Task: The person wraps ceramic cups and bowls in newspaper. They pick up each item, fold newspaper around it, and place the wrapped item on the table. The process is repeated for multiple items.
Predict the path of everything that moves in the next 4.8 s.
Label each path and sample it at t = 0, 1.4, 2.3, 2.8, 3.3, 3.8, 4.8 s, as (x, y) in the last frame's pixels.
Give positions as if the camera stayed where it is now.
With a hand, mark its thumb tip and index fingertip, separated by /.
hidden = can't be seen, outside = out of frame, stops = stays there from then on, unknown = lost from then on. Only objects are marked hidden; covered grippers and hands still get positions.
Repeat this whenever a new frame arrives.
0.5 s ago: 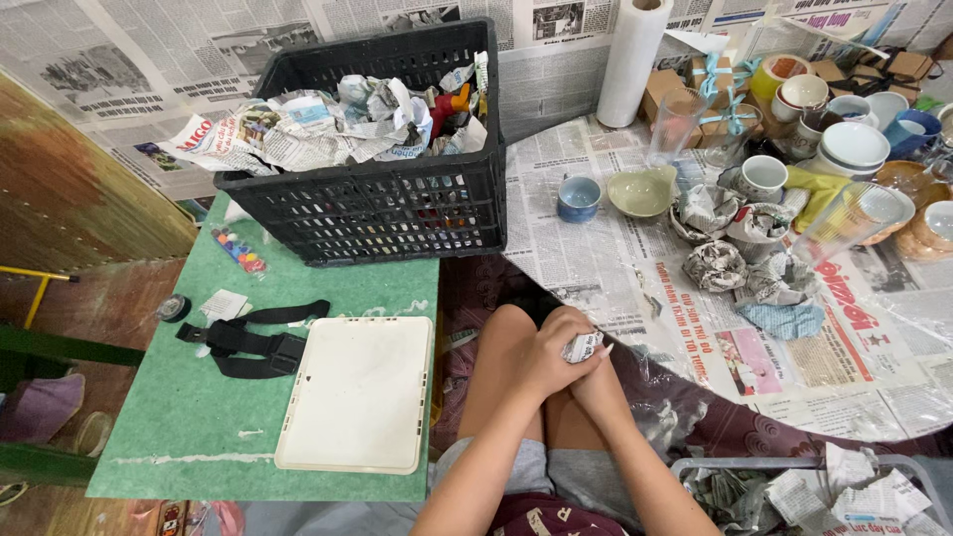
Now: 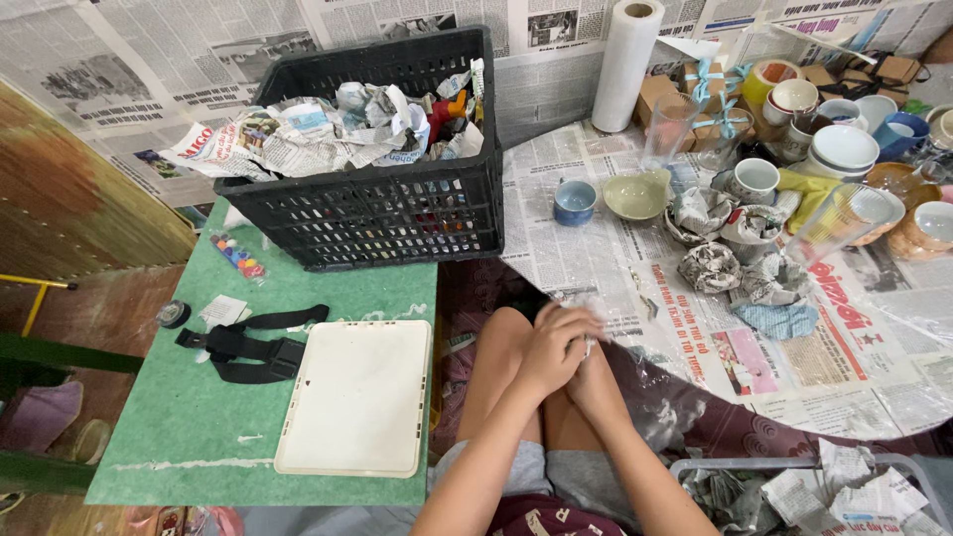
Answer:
newspaper-wrapped cup: (585, 344) (585, 338) (592, 336) (598, 317) (591, 322) (588, 334) (592, 326)
left hand: (582, 337)/(596, 336) (559, 351)/(565, 332) (566, 340)/(568, 330) (582, 343)/(574, 318) (557, 335)/(570, 329) (591, 308)/(602, 314) (562, 331)/(572, 315)
right hand: (562, 364)/(566, 339) (575, 354)/(593, 326) (596, 335)/(599, 321) (581, 328)/(591, 309) (569, 344)/(583, 316) (570, 353)/(575, 325) (606, 321)/(612, 306)

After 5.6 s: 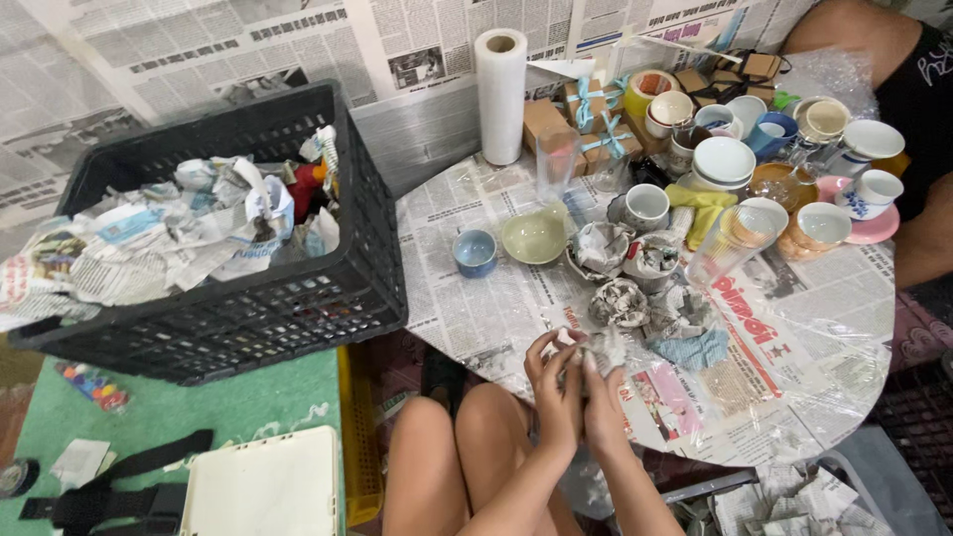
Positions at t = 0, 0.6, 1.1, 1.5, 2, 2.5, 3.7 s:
newspaper-wrapped cup: (593, 357) (763, 285) (743, 291) (749, 295) (744, 303) stops
left hand: (576, 358)/(579, 344) (604, 352)/(601, 328) (610, 366)/(603, 339) (608, 361)/(601, 337) (568, 334)/(545, 304) (500, 290)/(493, 264) (549, 299)/(551, 278)
right hand: (594, 362)/(593, 346) (743, 301)/(764, 295) (719, 318)/(726, 277) (749, 312)/(775, 285) (606, 323)/(616, 298) (573, 336)/(569, 318) (611, 170)/(617, 163)

